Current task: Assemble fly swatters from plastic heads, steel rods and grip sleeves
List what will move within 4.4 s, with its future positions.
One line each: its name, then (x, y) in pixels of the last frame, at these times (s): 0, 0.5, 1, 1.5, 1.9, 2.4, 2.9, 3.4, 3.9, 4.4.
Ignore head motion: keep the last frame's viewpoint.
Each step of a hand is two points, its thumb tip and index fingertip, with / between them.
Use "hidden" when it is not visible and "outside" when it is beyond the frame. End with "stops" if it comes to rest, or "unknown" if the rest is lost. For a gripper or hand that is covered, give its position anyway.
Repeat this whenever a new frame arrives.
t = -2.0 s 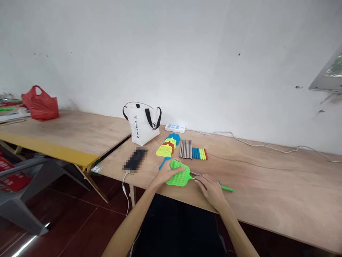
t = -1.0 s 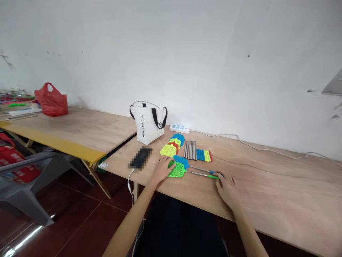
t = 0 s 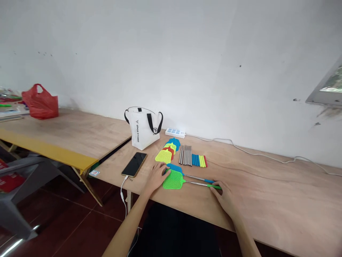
right hand: (212, 186)/(212, 187) (211, 186)/(210, 185) (210, 186)/(210, 185) (210, 185)/(210, 185) (210, 185)/(210, 185) (211, 186)/(212, 185) (209, 186)/(211, 186) (222, 185)/(217, 182) stops

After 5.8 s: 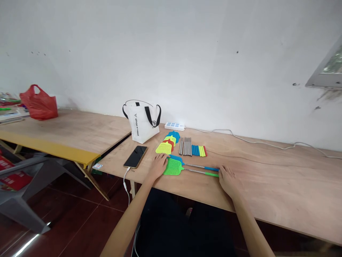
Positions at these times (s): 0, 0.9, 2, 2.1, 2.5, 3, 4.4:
green fly swatter: (182, 168) (184, 164) (188, 169) (188, 166) (187, 167) (189, 173) (187, 168)
left hand: (167, 159)/(170, 159) (183, 167)/(183, 161) (185, 168)/(180, 171) (180, 164)/(175, 168) (182, 167)/(174, 170) (190, 173)/(186, 176) (179, 167)/(171, 169)
right hand: (220, 172)/(216, 169) (211, 171)/(212, 172) (206, 173)/(202, 174) (214, 172)/(209, 174) (221, 171)/(223, 178) (202, 172)/(203, 177) (228, 174)/(228, 179)

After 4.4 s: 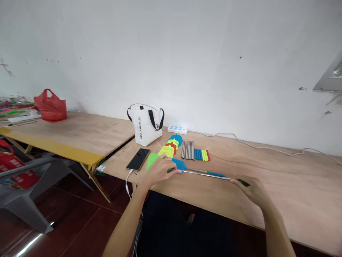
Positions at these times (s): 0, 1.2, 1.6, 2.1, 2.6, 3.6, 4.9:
green fly swatter: (190, 173) (188, 180) (187, 179) (191, 176) (189, 173) (189, 180) (188, 182)
blue fly swatter: (185, 168) (185, 168) (185, 168) (185, 168) (185, 168) (185, 168) (193, 162)
left hand: (182, 171)/(173, 173) (197, 182)/(189, 182) (195, 182)/(186, 181) (190, 178)/(181, 177) (176, 171)/(168, 174) (199, 182)/(190, 184) (189, 184)/(187, 184)
right hand: (232, 180)/(233, 185) (203, 179)/(205, 186) (199, 183)/(205, 188) (218, 182)/(220, 187) (233, 181)/(236, 187) (204, 180)/(203, 187) (221, 171)/(220, 172)

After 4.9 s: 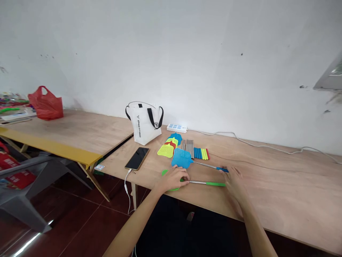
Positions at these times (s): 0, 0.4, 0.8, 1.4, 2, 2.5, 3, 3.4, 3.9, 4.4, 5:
green fly swatter: (188, 181) (188, 175) (182, 173) stops
blue fly swatter: (192, 161) (195, 155) (190, 161) (191, 172) (192, 169) (194, 166) (194, 167) (193, 177) (191, 176) (193, 169) (193, 175)
left hand: (189, 183)/(187, 183) (189, 174)/(188, 175) (194, 172)/(196, 167) (191, 172)/(187, 173) (182, 168)/(177, 170) (172, 164)/(168, 165) (170, 163)/(164, 165) (195, 175)/(188, 178) (196, 179)/(186, 177) (177, 166)/(169, 169) (195, 175)/(188, 177)
right hand: (221, 170)/(220, 170) (225, 168)/(225, 166) (221, 169)/(219, 168) (206, 177)/(202, 175) (220, 174)/(216, 175) (236, 175)/(234, 175) (241, 178)/(239, 179) (207, 179)/(203, 179) (200, 181)/(202, 183) (232, 174)/(232, 178) (206, 176)/(203, 178)

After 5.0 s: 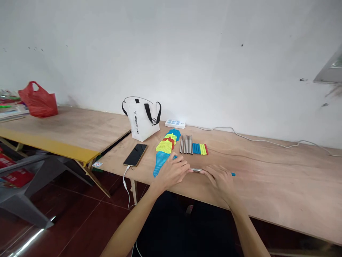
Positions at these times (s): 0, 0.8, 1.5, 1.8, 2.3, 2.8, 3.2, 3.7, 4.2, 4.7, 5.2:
green fly swatter: (181, 170) (181, 170) (181, 170) (181, 170) (181, 170) (181, 170) (181, 170) (181, 170) (181, 170) (181, 170) (187, 168)
left hand: (194, 170)/(186, 172) (188, 169)/(180, 170) (175, 161)/(168, 164) (181, 162)/(175, 166) (191, 176)/(183, 176) (194, 172)/(190, 172) (179, 161)/(176, 164) (187, 166)/(183, 168) (192, 175)/(187, 176) (189, 172)/(188, 169) (186, 169)/(188, 167)
right hand: (204, 170)/(201, 172) (209, 172)/(207, 173) (226, 169)/(225, 162) (217, 172)/(217, 165) (194, 175)/(191, 177) (200, 174)/(201, 177) (222, 171)/(220, 169) (213, 172)/(212, 168) (199, 175)/(198, 177) (200, 175)/(197, 174) (203, 173)/(196, 168)

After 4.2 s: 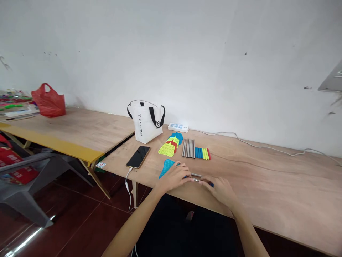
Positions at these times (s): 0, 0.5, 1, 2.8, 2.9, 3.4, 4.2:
green fly swatter: (193, 176) (193, 176) (191, 171) hidden (254, 163) stops
blue fly swatter: (191, 179) (190, 175) (190, 173) hidden (250, 163) stops
left hand: (194, 180)/(189, 180) (191, 177)/(190, 173) (189, 173)/(190, 171) (188, 173)/(190, 172) (188, 173)/(190, 172) (188, 173)/(190, 171) (177, 150)/(164, 142)
right hand: (201, 180)/(200, 182) (202, 180)/(199, 179) (205, 178)/(198, 173) unknown

